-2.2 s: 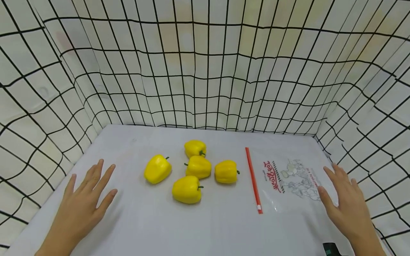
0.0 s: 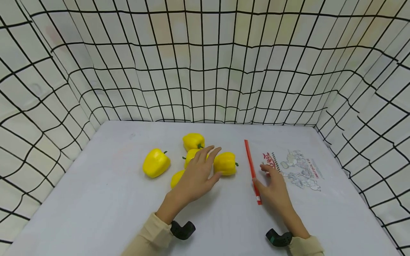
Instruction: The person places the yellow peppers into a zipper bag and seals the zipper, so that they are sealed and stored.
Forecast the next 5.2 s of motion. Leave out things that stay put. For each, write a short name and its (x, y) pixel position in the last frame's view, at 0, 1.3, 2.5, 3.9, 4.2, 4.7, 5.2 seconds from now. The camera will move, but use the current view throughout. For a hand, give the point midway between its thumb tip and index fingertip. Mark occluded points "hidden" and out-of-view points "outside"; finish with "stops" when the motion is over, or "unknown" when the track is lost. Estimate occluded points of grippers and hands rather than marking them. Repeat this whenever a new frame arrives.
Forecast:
yellow bell pepper: (225, 164) (227, 164) (237, 167) (241, 164) (245, 166) (245, 167) (252, 165)
left hand: (213, 160) (224, 162) (231, 164) (233, 161) (236, 163) (238, 165) (244, 163)
right hand: (249, 172) (249, 180) (249, 182) (251, 180) (253, 179) (257, 173) (259, 171)

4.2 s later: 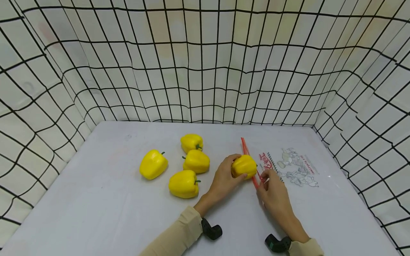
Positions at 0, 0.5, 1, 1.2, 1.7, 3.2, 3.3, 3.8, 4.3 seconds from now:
clear zipper bag with red zip: (286, 169) (286, 169) (288, 168) (289, 169) (290, 169) (294, 170) stops
yellow bell pepper: (244, 167) (245, 168) (251, 166) (252, 165) (254, 168) (265, 167) (265, 167) stops
left hand: (235, 164) (237, 166) (243, 164) (244, 163) (242, 165) (247, 170) (247, 171) (250, 176) (246, 172)
right hand: (252, 180) (257, 174) stops

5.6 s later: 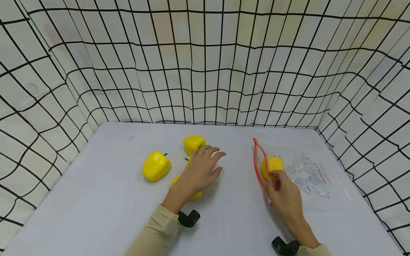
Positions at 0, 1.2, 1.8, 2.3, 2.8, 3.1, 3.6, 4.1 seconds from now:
yellow bell pepper: (199, 164) (200, 165) (208, 157) (216, 153) (235, 160) (241, 162) (248, 165) (253, 164)
left hand: (215, 161) (200, 163) (204, 151) (208, 145) (223, 150) (230, 152) (235, 156) (240, 155)

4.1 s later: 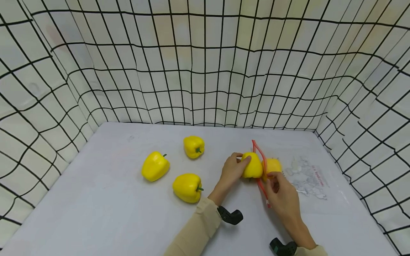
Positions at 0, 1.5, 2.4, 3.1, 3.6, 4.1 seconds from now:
yellow bell pepper: (252, 166) (262, 167) (277, 169) stops
left hand: (239, 156) (249, 163) (255, 170) (253, 169) (251, 172) (248, 181)

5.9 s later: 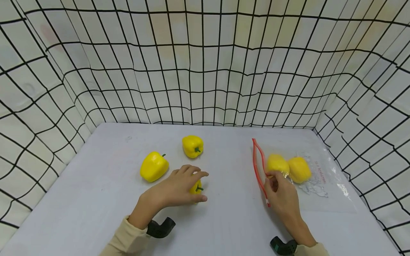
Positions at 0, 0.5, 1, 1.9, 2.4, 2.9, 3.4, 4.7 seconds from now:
yellow bell pepper: (190, 186) (190, 188) (190, 188) (201, 187) (207, 181) (216, 181) (229, 172) (244, 155)
left hand: (199, 185) (192, 191) (192, 188) (201, 185) (205, 174) (212, 172) (224, 161) (235, 150)

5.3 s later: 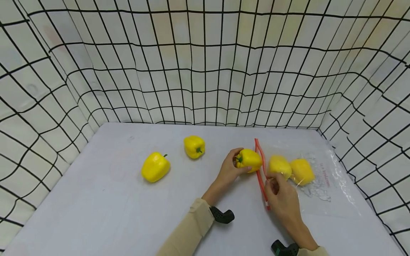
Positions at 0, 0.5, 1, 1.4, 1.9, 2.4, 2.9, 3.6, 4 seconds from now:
yellow bell pepper: (249, 161) (250, 161) (254, 165) (256, 167) (258, 172) (261, 174) (263, 173) (270, 172) (271, 172)
left hand: (238, 157) (236, 157) (242, 159) (241, 160) (244, 164) (247, 171) (251, 169) (252, 174) (252, 174)

